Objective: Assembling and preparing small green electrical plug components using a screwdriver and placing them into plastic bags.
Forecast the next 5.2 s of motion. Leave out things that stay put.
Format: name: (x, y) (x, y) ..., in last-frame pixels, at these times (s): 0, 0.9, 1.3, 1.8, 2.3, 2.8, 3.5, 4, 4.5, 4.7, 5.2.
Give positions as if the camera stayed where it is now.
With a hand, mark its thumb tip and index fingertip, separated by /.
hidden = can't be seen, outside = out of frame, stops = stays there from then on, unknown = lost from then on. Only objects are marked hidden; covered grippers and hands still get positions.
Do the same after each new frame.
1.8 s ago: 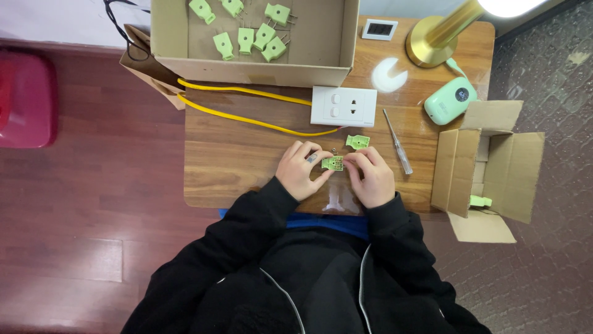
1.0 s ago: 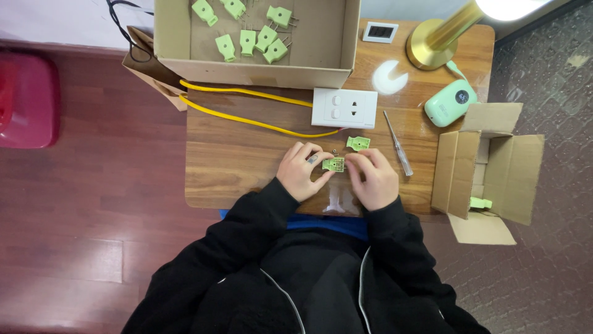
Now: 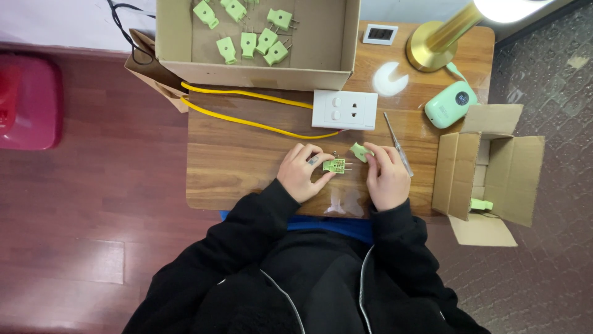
green plug cover: (360, 151) (339, 164) (336, 165) (336, 166) (336, 167) (339, 166) (335, 169) stops
tiny metal nut: (335, 152) (335, 152) (335, 152) (335, 152) (335, 152) (335, 152) hidden hidden hidden hidden (317, 166)
left hand: (333, 173)/(331, 159) (331, 174)/(333, 154) (331, 174)/(333, 154) (330, 174)/(333, 158) (333, 177)/(333, 160) (330, 170)/(333, 168) (325, 158)/(329, 155) (320, 153)/(316, 153) (323, 156)/(317, 156) (320, 155)/(315, 155) (314, 170)/(313, 166)
right hand: (368, 154)/(365, 145) (343, 173)/(347, 156) (340, 174)/(340, 159) (341, 175)/(341, 159) (341, 175)/(342, 161) (345, 173)/(344, 167) (341, 173)/(343, 159) stops

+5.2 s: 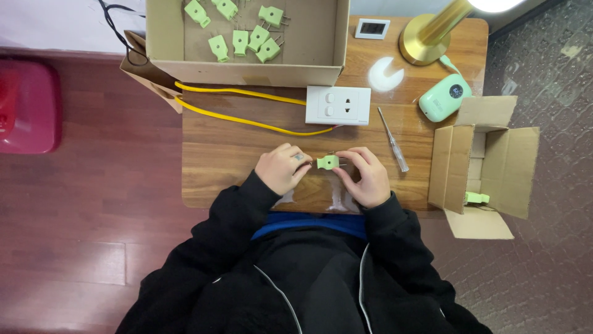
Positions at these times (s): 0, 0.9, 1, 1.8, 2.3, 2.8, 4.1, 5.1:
green plug base with prongs: (328, 163) (334, 162) (333, 163) (331, 162) (331, 163) (331, 164) (326, 142) (328, 144)
green plug cover: (328, 162) (334, 161) (333, 162) (331, 161) (331, 162) (331, 163) (326, 142) (328, 144)
left hand: (309, 166)/(307, 163) (330, 164)/(326, 162) (330, 166)/(326, 161) (321, 170)/(322, 166) (321, 168)/(324, 163) (321, 169)/(330, 160) (321, 148)/(323, 139) (322, 151)/(325, 140)
right hand: (335, 167)/(337, 154) (335, 167)/(338, 154) (335, 167)/(337, 154) (335, 167)/(337, 153) (335, 167)/(337, 154) (343, 165)/(339, 154) (337, 151)/(339, 152) (348, 149)/(357, 145)

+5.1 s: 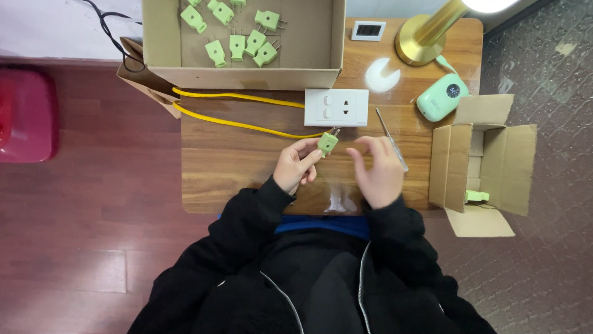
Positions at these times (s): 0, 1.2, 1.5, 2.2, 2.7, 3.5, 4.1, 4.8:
clear-handled screwdriver: (392, 142) (356, 165) (355, 164) (356, 164) (356, 162) (353, 160) stops
right hand: (347, 149)/(357, 144) (370, 177)/(369, 171) (370, 174)/(366, 170) (364, 173)/(362, 158) (363, 163)/(361, 157) (360, 166)/(362, 150) (361, 167)/(359, 163) (355, 164)/(368, 178)

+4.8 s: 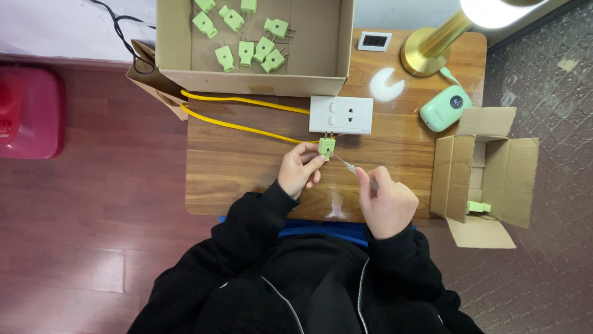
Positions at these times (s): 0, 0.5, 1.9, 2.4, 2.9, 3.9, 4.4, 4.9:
green plug base with prongs: (326, 148) (327, 148) (326, 149) (327, 146) (327, 146) (326, 151) (353, 139) hidden
green plug cover: (326, 148) (327, 148) (326, 149) (327, 146) (327, 146) (326, 151) (353, 139) hidden
clear-handled screwdriver: (353, 169) (359, 174) (371, 164) (358, 170) (401, 159) (325, 78) stops
left hand: (324, 156)/(323, 148) (326, 156)/(324, 149) (325, 157)/(324, 149) (324, 155)/(323, 147) (324, 155)/(323, 146) (328, 158)/(324, 145) (355, 144)/(356, 130) (413, 113)/(415, 102)
right hand: (358, 170)/(371, 185) (359, 174)/(364, 180) (361, 173)/(368, 178) (362, 172)/(370, 177) (411, 166)/(419, 165) (349, 164)/(348, 159) (323, 151)/(329, 149) (325, 133)/(330, 131)

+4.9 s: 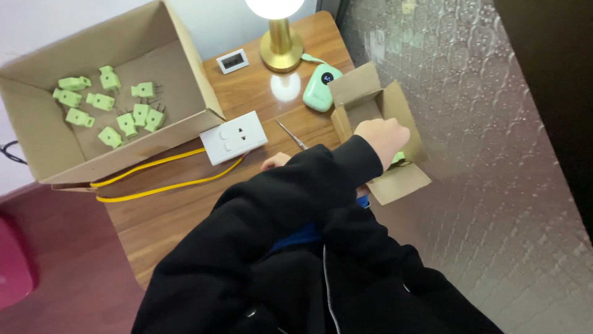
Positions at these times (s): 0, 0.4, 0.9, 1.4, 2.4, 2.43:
green two-prong plug: (109, 79) (109, 79) (109, 79) (109, 79) (272, 33) (275, 36)
left hand: (393, 153)/(394, 144) (382, 145)/(379, 142) (408, 147)/(401, 146) (259, 52)/(260, 51) (273, 44)/(271, 30) (277, 49)/(275, 35)
right hand: (317, 170)/(321, 168) (329, 180)/(333, 178) (312, 166)/(314, 164) (332, 167)/(329, 163) (343, 182)/(339, 183) (343, 183)/(339, 183)

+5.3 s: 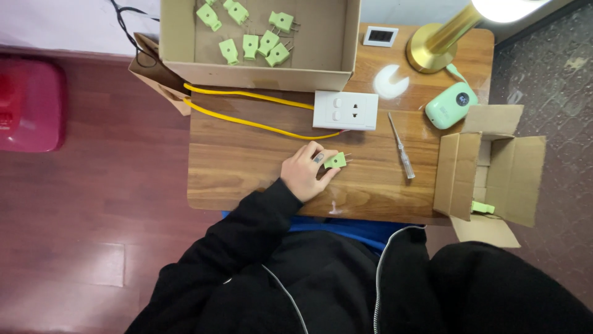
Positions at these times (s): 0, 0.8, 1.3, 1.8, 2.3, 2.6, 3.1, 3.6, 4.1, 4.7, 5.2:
clear-handled screwdriver: (401, 149) (401, 149) (416, 162) (356, 153) (352, 154) (340, 156) (345, 160) (348, 163) (350, 160) (348, 160) (344, 156)

